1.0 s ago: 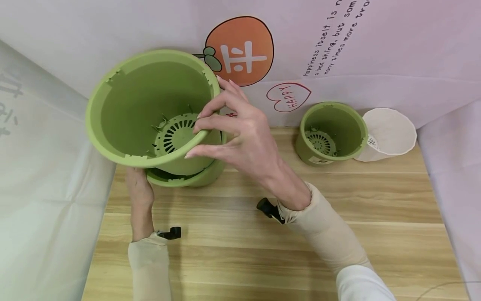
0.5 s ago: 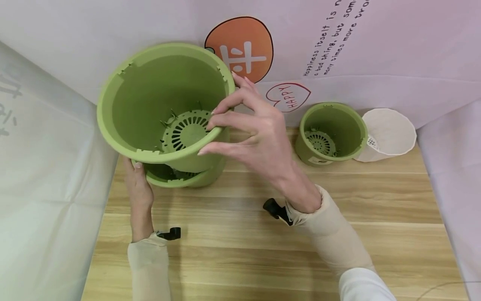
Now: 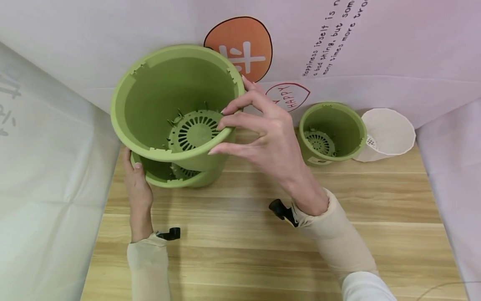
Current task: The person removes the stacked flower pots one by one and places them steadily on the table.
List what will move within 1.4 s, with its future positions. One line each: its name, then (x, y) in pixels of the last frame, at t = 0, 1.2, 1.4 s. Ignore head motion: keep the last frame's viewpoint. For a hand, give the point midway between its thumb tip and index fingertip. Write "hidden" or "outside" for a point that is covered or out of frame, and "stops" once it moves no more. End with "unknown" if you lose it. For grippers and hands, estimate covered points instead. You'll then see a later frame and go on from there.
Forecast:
medium green plastic flower pot: (180, 107) (209, 97) (217, 94)
right hand: (221, 141) (246, 129) (254, 127)

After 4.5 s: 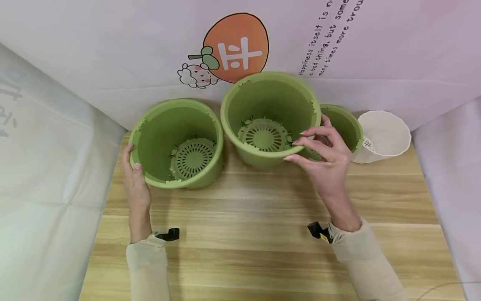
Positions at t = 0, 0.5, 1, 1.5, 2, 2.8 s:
medium green plastic flower pot: (270, 120) (269, 126) (266, 131) (265, 134) stops
right hand: (298, 149) (293, 156) (288, 157) (287, 160) (283, 162) (281, 165)

